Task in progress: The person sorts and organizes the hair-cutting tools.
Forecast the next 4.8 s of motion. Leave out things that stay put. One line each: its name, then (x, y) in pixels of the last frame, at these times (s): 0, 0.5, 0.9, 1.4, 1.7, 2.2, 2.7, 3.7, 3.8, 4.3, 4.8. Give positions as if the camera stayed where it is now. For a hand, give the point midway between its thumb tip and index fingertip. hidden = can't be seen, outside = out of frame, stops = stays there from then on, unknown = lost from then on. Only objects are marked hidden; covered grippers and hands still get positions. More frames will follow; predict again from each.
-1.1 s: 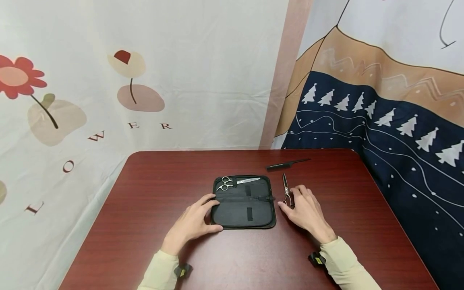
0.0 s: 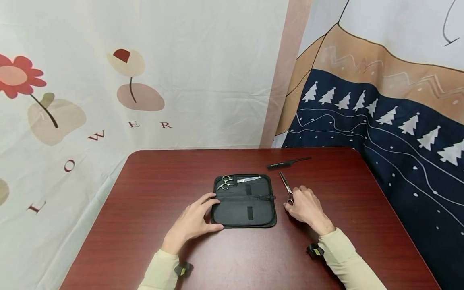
silver thinning scissors: (288, 188) (289, 188) (290, 190) (294, 191) (294, 191) (294, 187) (285, 182) (264, 177) (262, 177) (258, 180) (258, 180)
left hand: (215, 215) (215, 215) (215, 215) (215, 215) (215, 214) (215, 214) (215, 215) (215, 215) (215, 215) (215, 215) (217, 197)
right hand: (284, 204) (288, 205) (289, 205) (293, 207) (296, 206) (297, 204) (285, 195) (268, 189) (267, 189) stops

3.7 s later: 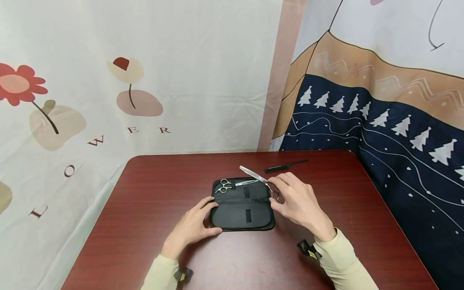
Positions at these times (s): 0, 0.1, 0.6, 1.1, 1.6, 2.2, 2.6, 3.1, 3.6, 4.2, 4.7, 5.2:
silver thinning scissors: (261, 179) (259, 179) (254, 182) (255, 182) (253, 186) (250, 194) (249, 196) (249, 196) (249, 197) (250, 199) (249, 197) (240, 192)
left hand: (214, 218) (214, 218) (214, 217) (215, 200) (230, 187) (239, 195) (237, 199) (235, 196) (235, 195) (236, 196) (230, 195) (226, 194)
right hand: (265, 191) (263, 191) (260, 193) (261, 192) (259, 193) (255, 198) (254, 199) (254, 200) (254, 204) (255, 205) (252, 193) (250, 190)

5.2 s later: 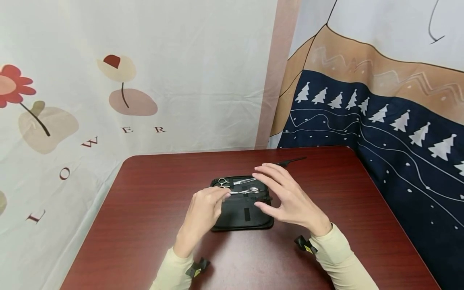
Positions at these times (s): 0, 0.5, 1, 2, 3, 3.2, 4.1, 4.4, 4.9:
silver thinning scissors: (238, 193) (233, 194) (234, 197) (237, 203) (238, 202) (239, 202) (242, 196) (244, 193) (255, 192)
left hand: (223, 194) (222, 196) (222, 200) (226, 207) (227, 208) (229, 207) (218, 204) (212, 210) (210, 213)
right hand: (248, 190) (244, 193) (242, 196) (240, 199) (242, 199) (242, 199) (249, 194) (252, 192) (261, 192)

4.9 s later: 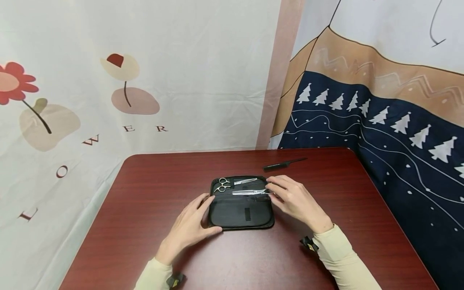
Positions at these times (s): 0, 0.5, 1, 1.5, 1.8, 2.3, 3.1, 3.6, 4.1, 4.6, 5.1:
silver thinning scissors: (256, 192) (262, 192) (268, 192) (273, 191) (273, 191) (269, 191) (261, 190) (257, 190) (254, 189) (250, 190) (249, 191)
right hand: (262, 192) (268, 192) (273, 192) (276, 192) (276, 192) (271, 192) (263, 191) (260, 190) (257, 190) (253, 190) (252, 190)

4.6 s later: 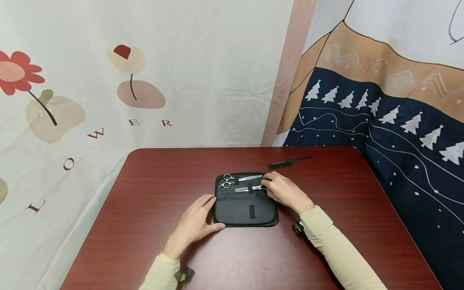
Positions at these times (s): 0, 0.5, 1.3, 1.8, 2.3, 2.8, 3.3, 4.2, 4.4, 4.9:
silver thinning scissors: (255, 188) (255, 188) (253, 188) (247, 189) stops
right hand: (258, 187) (257, 187) (255, 187) (249, 188) (245, 189) (247, 190) (263, 183) (289, 160) (290, 160) (292, 162)

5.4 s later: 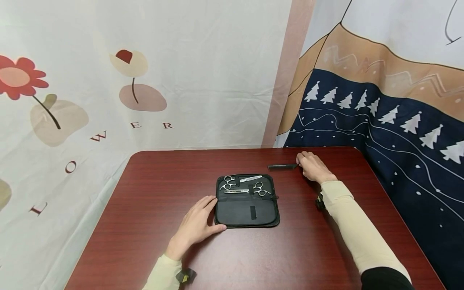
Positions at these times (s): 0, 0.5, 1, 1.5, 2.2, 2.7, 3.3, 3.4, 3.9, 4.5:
black tail comb: (291, 166) (294, 166) (296, 167) (289, 167) (265, 171) (259, 174) (260, 174) (260, 174) (257, 182) (252, 191)
right hand: (295, 164) (297, 166) (299, 169) (292, 172) (272, 179) (267, 182) (268, 182) (268, 182) (265, 187) (259, 193)

